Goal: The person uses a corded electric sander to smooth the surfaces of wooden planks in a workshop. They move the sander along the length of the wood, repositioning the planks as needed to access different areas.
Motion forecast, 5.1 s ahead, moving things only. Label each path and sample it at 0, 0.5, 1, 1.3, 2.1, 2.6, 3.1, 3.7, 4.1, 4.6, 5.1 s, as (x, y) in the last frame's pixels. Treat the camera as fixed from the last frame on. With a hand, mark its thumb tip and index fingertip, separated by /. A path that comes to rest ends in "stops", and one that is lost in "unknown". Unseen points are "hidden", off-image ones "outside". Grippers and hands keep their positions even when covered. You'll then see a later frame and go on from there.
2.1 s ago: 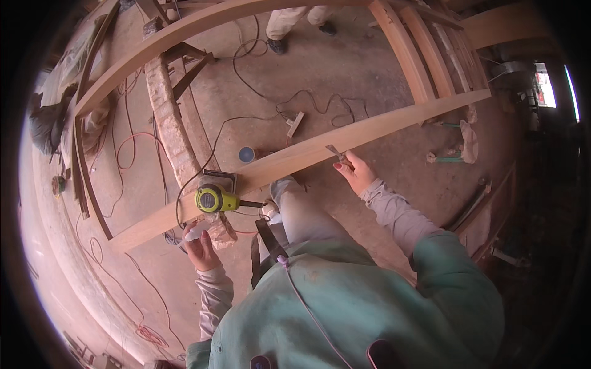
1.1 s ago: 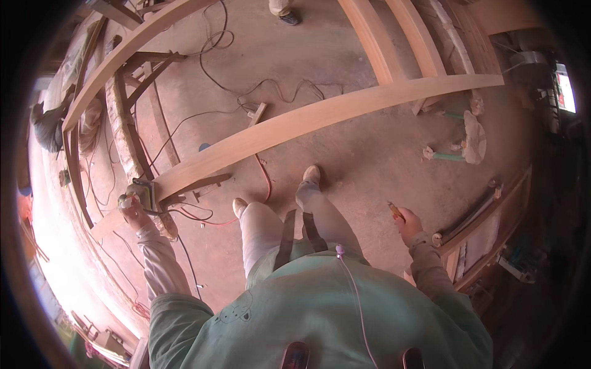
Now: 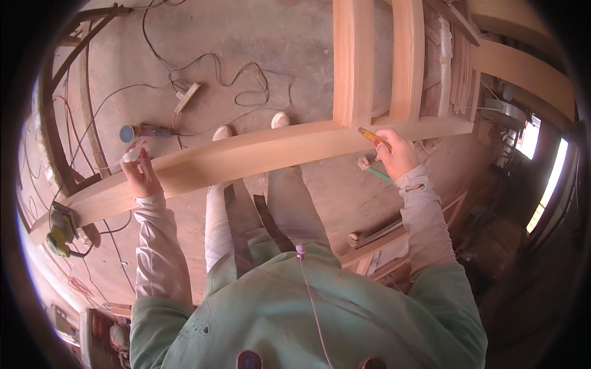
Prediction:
small chisel with wooden handle: (368, 135) (359, 120) (350, 115) (351, 116) (350, 115) (353, 115) (355, 116) (355, 119) (356, 119) (350, 119) (348, 117)
small white glue bottle with thin nozzle: (131, 155) (145, 145) (147, 146) (149, 148) (153, 148) (156, 145) (151, 146) stops
left hand: (141, 153)/(135, 147) (156, 142)/(149, 140) (155, 144)/(149, 143) (157, 145)/(151, 144) (162, 143)/(155, 145) (166, 142)/(155, 144) (160, 141)/(153, 143) stops
right hand: (379, 142)/(378, 134) (368, 116)/(366, 114) (357, 107)/(355, 108) (356, 109)/(355, 109) (353, 113)/(352, 113) (355, 110)/(353, 110) (361, 109)/(360, 111) (362, 115)/(360, 116) (363, 111)/(359, 112) (357, 110)/(353, 112) (355, 110)/(352, 113)

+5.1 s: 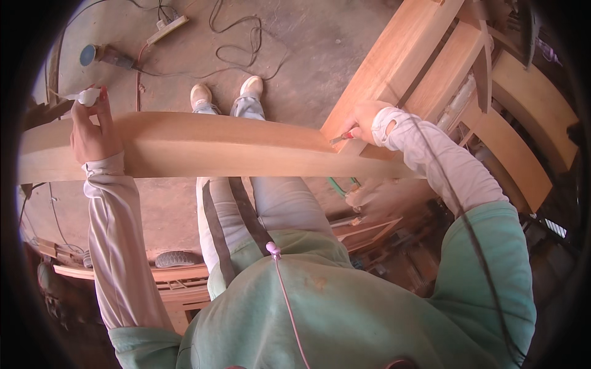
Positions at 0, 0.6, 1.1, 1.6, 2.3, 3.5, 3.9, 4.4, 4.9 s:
small chisel with wooden handle: (343, 137) (343, 160) (340, 157) (336, 149) (341, 152) (328, 143) (337, 150) (326, 140) (350, 162)
right hand: (355, 133)/(349, 133) (353, 176)/(347, 164) (350, 173)/(346, 161) (349, 165)/(346, 157) (353, 169)/(347, 159) (341, 159)/(341, 155) (347, 165)/(346, 161) (340, 155)/(337, 151) (359, 171)/(353, 160)

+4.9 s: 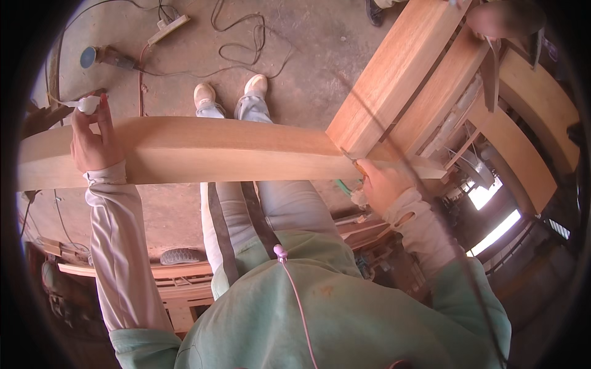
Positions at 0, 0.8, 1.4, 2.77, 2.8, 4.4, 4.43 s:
small chisel with wooden handle: (356, 165) (342, 148) (360, 166) (351, 138) (349, 138) (374, 167) (371, 166)
small white glue bottle with thin nozzle: (88, 104) (88, 105) (85, 105) (95, 111) (93, 110) (318, 86) (321, 84)
left hand: (103, 99)/(96, 99) (103, 97)/(96, 97) (101, 98)/(92, 99) (106, 106)/(96, 105) (105, 106)/(95, 105) (325, 91)/(316, 84) (330, 89)/(319, 82)
right hand: (366, 174)/(359, 163) (355, 163)/(351, 156) (375, 177)/(366, 163) (352, 146)/(358, 140) (350, 149)/(355, 143) (379, 174)/(376, 167) (375, 173)/(372, 166)

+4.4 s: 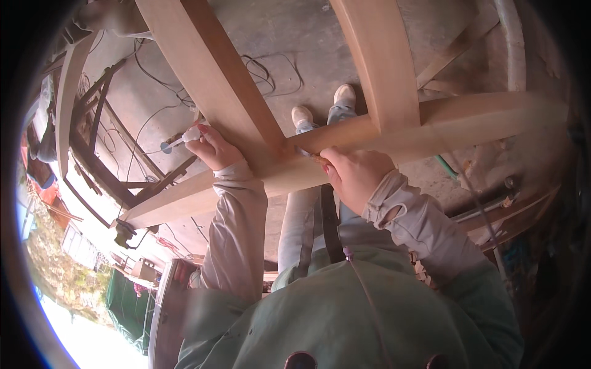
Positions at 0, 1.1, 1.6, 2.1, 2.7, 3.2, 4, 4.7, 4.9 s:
small chisel with wooden handle: (319, 160) (309, 149) (314, 151) (309, 154) (308, 161) (310, 154) (315, 156) (312, 165) (308, 162)
small white glue bottle with thin nozzle: (191, 135) (168, 95) (168, 92) (170, 90) (167, 91) (170, 89) (166, 91) stops
left hand: (203, 128)/(200, 127) (179, 87)/(180, 93) (180, 84)/(179, 90) (181, 83)/(181, 88) (180, 82)/(180, 91) (183, 81)/(184, 87) (178, 83)/(178, 90) stops
right hand: (334, 167)/(330, 158) (320, 145)/(315, 141) (328, 150)/(323, 144) (317, 158)/(313, 150) (320, 165)/(312, 155) (318, 160)/(313, 150) (328, 158)/(322, 150) (323, 168)/(313, 161) (320, 169)/(311, 159)

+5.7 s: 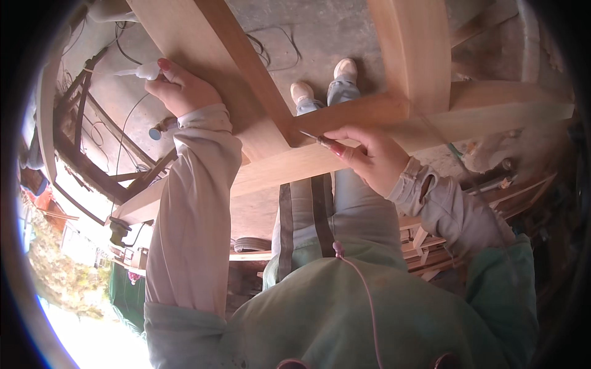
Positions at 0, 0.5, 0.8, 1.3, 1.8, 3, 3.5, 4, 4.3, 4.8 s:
small chisel with wooden handle: (323, 140) (323, 136) (321, 137) (326, 135) (325, 136) (325, 128) (324, 131) (322, 135) (321, 131) (323, 128)
right hand: (340, 153)/(328, 142) (333, 138)/(326, 132) (335, 140)/(328, 132) (338, 138)/(334, 130) (336, 145)/(328, 134) (336, 126)/(330, 122) (337, 132)/(328, 126) (333, 134)/(327, 127) (329, 126)/(323, 123) (335, 124)/(325, 120)

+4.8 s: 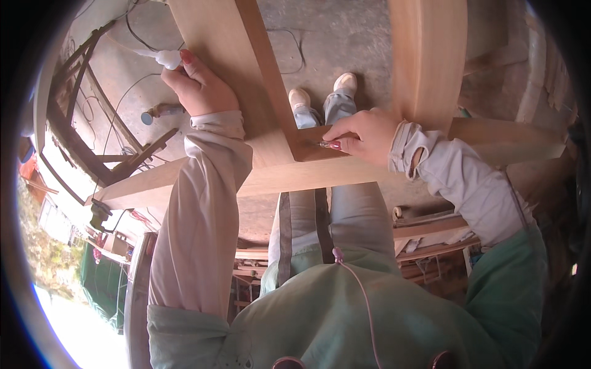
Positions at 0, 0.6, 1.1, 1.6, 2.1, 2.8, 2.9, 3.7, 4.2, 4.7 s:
small chisel with wooden handle: (326, 144) (324, 142) (329, 128) (321, 139) (350, 146) (344, 148) (344, 150) (326, 155) (336, 149) (331, 151)
right hand: (338, 142)/(329, 137) (337, 143)/(330, 137) (330, 125)/(326, 129) (330, 139)/(325, 135) (370, 145)/(357, 138) (360, 147)/(351, 142) (361, 149)/(351, 144) (338, 160)/(330, 150) (350, 149)/(340, 144) (346, 149)/(334, 144)

